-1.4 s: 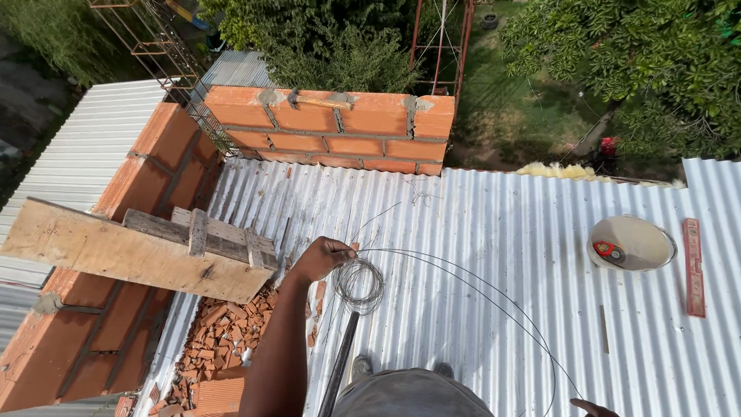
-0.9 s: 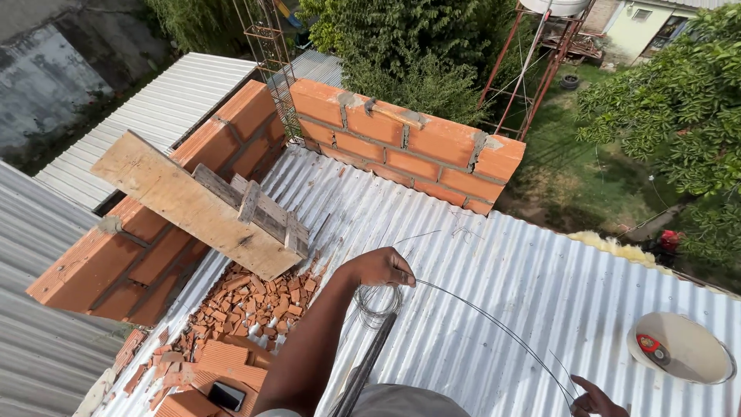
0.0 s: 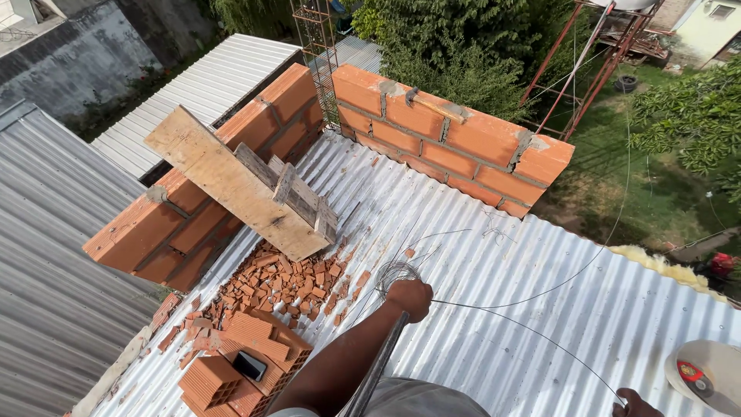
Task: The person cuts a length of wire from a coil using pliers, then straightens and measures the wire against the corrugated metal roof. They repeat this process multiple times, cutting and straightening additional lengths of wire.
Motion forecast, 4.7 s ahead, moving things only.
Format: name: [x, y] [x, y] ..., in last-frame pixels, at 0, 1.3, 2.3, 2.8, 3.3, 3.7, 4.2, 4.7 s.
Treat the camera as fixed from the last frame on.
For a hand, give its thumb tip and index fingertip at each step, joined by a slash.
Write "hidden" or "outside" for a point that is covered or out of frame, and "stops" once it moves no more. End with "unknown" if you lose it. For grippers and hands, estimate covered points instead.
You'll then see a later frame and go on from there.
length of thin wire: [509, 316] [519, 355] [541, 296] [521, 361] [528, 337] [540, 305] [558, 268] [542, 299]
left hand: [408, 312]/[418, 305] [447, 340]/[453, 343] [407, 266]/[408, 269] [395, 288]/[395, 292] [404, 271]/[397, 270] [404, 255]/[401, 259] [405, 259]/[408, 256] [428, 286]/[433, 293]
right hand: [615, 401]/[618, 390] [564, 345]/[579, 356] outside outside outside/[691, 404] [666, 411]/[675, 386] [667, 342]/[709, 324] [626, 342]/[599, 333]

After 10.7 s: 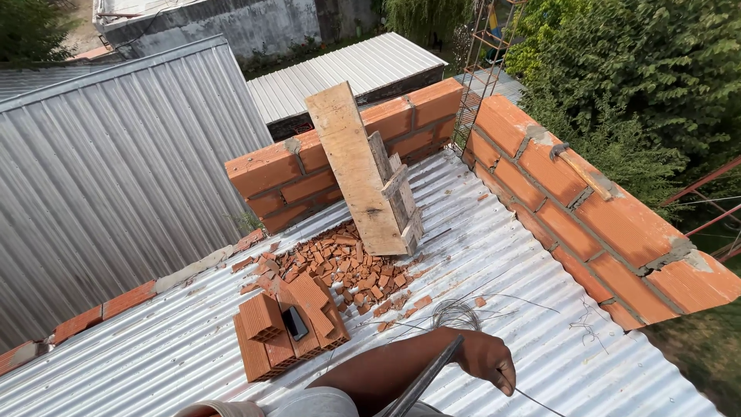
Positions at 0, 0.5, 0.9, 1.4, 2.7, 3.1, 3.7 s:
length of thin wire: [538, 403] outside [542, 404] [476, 269] [464, 261] stops
left hand: [507, 393]/[510, 393] [476, 376]/[481, 379] [423, 340]/[423, 342] [441, 314]/[438, 286] outside outside outside

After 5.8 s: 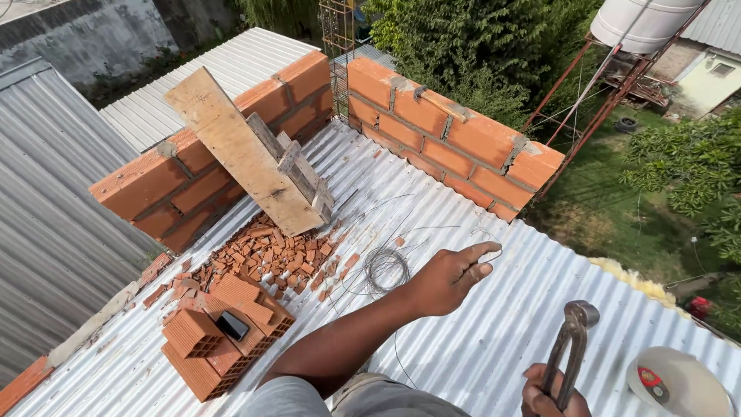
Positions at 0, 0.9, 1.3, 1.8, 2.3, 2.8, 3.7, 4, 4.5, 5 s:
length of thin wire: [446, 276] [417, 310] [408, 311] [408, 316] [395, 318] [395, 317] [385, 319] [381, 320] [384, 319] [389, 320]
long-handled steel pliers: hidden [537, 364] [554, 368] [664, 358] [647, 363] [651, 375] [639, 386] [630, 390] [637, 387] [642, 399]
left hand: [488, 267]/[499, 247] [525, 326]/[528, 310] [518, 331]/[517, 320] [505, 347]/[521, 332] [493, 348]/[513, 331] [477, 349]/[518, 335] [462, 354]/[507, 340] [460, 355]/[500, 339] [464, 355]/[512, 342] [463, 364]/[517, 353]

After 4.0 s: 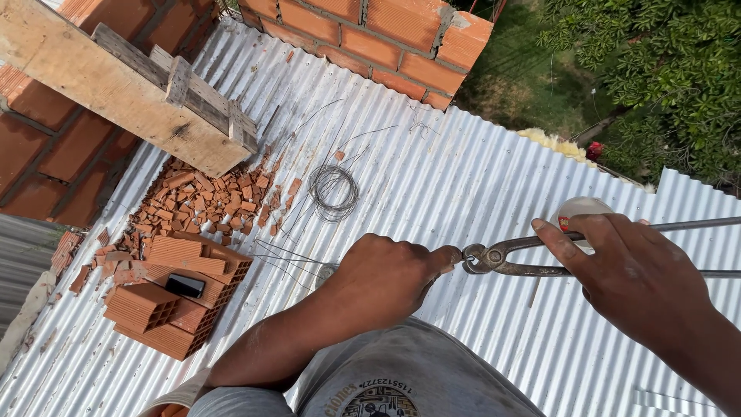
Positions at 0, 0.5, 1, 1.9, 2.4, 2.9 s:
length of thin wire: [326, 263] [329, 260] [335, 261] [332, 251] [297, 198] [345, 215]
long-handled steel pliers: [563, 254] [571, 250] [571, 257] hidden hidden [385, 280]
left hand: [417, 276]/[454, 250] [421, 276]/[466, 250] [421, 285]/[472, 260] [449, 265]/[456, 271] [388, 188]/[398, 198] [396, 156]/[401, 162]
right hand: [604, 246]/[544, 225] [616, 243]/[551, 222] [553, 259]/[564, 238] unknown

